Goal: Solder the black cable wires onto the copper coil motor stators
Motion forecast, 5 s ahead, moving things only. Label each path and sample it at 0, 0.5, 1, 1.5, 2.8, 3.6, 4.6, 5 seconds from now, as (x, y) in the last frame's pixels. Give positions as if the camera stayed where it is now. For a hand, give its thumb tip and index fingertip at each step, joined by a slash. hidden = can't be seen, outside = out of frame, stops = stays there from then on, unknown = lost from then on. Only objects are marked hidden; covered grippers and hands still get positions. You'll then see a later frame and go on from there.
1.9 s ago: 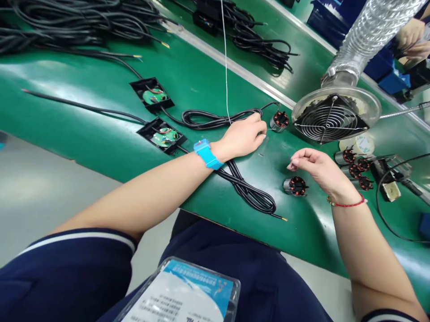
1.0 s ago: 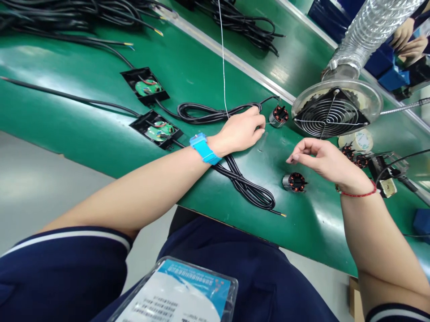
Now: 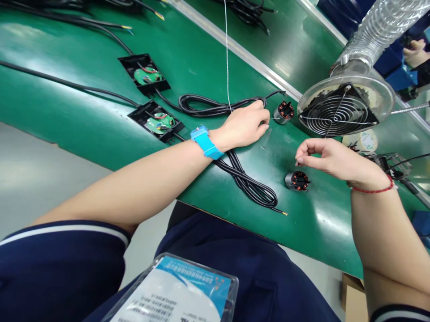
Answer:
soldering iron: (404, 181) (404, 181) (404, 181) (404, 181) outside (309, 186) (304, 187) (305, 188)
left hand: (264, 126)/(265, 127) (264, 126)/(264, 128) (264, 127)/(264, 128) (264, 127)/(264, 128) (305, 156)/(291, 162) (305, 169)/(294, 171) (293, 179)/(278, 180) (297, 185)/(288, 187)
right hand: (295, 161)/(299, 162) (305, 164)/(309, 169) (305, 167)/(306, 167) (302, 166)/(301, 167) outside (287, 186)/(302, 170) (287, 185)/(299, 168) (289, 185)/(303, 166)

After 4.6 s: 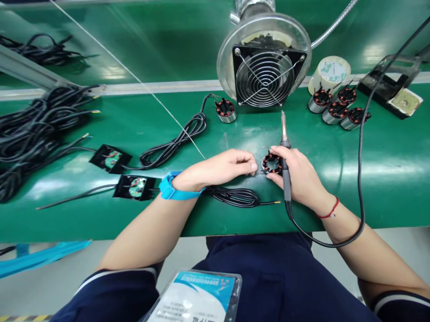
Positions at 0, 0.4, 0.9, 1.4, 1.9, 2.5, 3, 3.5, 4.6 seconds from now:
soldering iron: (286, 165) (284, 166) (306, 160) (297, 184) (297, 181) (296, 177) (291, 179) (295, 164) (309, 180)
copper coil motor stator: (271, 165) (274, 163) (276, 159) stops
coiled black cable with circuit box: (230, 196) (230, 196) (202, 184) (226, 177) (224, 190) (189, 179) (184, 179) (179, 178) (180, 179)
left hand: (262, 167)/(250, 175) (268, 170)/(265, 175) (262, 198)/(258, 202) (248, 187)/(248, 190) (263, 163)/(257, 168) (263, 169)/(261, 173) (271, 173)/(268, 177) (261, 153)/(261, 159) (257, 147)/(256, 154)
right hand: (268, 173)/(268, 150) (270, 171)/(270, 147) (288, 160)/(294, 136) (269, 181)/(279, 153) (266, 176)/(284, 146) (269, 174)/(286, 148) (268, 172)/(276, 149) (283, 161)/(285, 137) (294, 171)/(290, 161)

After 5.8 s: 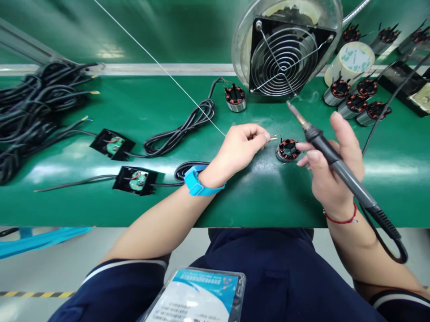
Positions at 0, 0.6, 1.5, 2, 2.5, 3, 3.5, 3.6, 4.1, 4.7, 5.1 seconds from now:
soldering iron: (336, 163) (308, 151) (305, 147) (306, 148) (307, 147) (305, 147) (298, 150) (302, 151) (303, 152) (343, 173) (332, 190)
left hand: (269, 137)/(266, 145) (271, 136)/(265, 148) (268, 142)/(267, 144) (269, 140)/(270, 145) (267, 140)/(272, 145) (274, 149)/(274, 150) (270, 142)/(269, 147) (271, 142)/(269, 147) (271, 148)/(269, 152) (272, 146)/(271, 151) (272, 145)/(272, 151)
right hand: (306, 154)/(332, 115) (286, 145)/(291, 118) (279, 142)/(290, 116) (282, 145)/(292, 116) (281, 145)/(293, 115) (281, 144)/(290, 116) (278, 147)/(282, 124) (282, 145)/(285, 121) (282, 151)/(285, 124) (317, 165)/(324, 143) (306, 180)/(308, 167)

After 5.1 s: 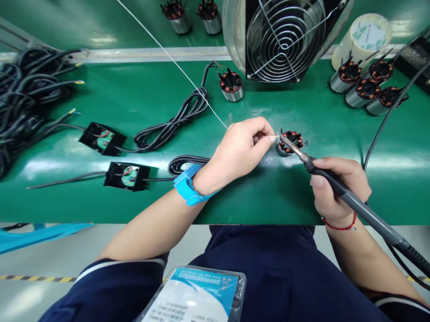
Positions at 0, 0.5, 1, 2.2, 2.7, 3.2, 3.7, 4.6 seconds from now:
soldering iron: (339, 188) (340, 187) (346, 165) (307, 141) (304, 141) (307, 139) (343, 178) (335, 205)
right hand: (309, 176)/(312, 162) (308, 175)/(312, 161) (307, 150)/(317, 116) (277, 141)/(291, 110) (280, 139)/(288, 114) (283, 140)/(287, 113) (313, 164)/(327, 136) (303, 186)/(305, 173)

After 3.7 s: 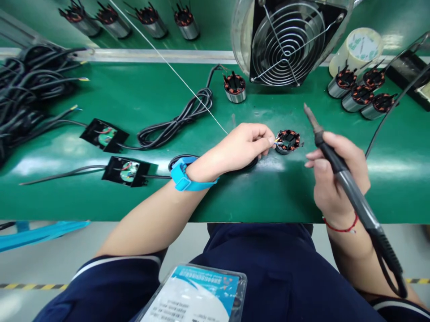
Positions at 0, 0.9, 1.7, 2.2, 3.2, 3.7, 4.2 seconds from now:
soldering iron: (341, 174) (333, 200) (329, 179) (311, 147) (301, 143) (311, 143) (309, 142)
right hand: (313, 161)/(326, 135) (303, 183)/(305, 170) (304, 169)/(316, 147) (290, 152)/(289, 127) (278, 147)/(278, 121) (285, 143)/(288, 117) (289, 140)/(286, 119)

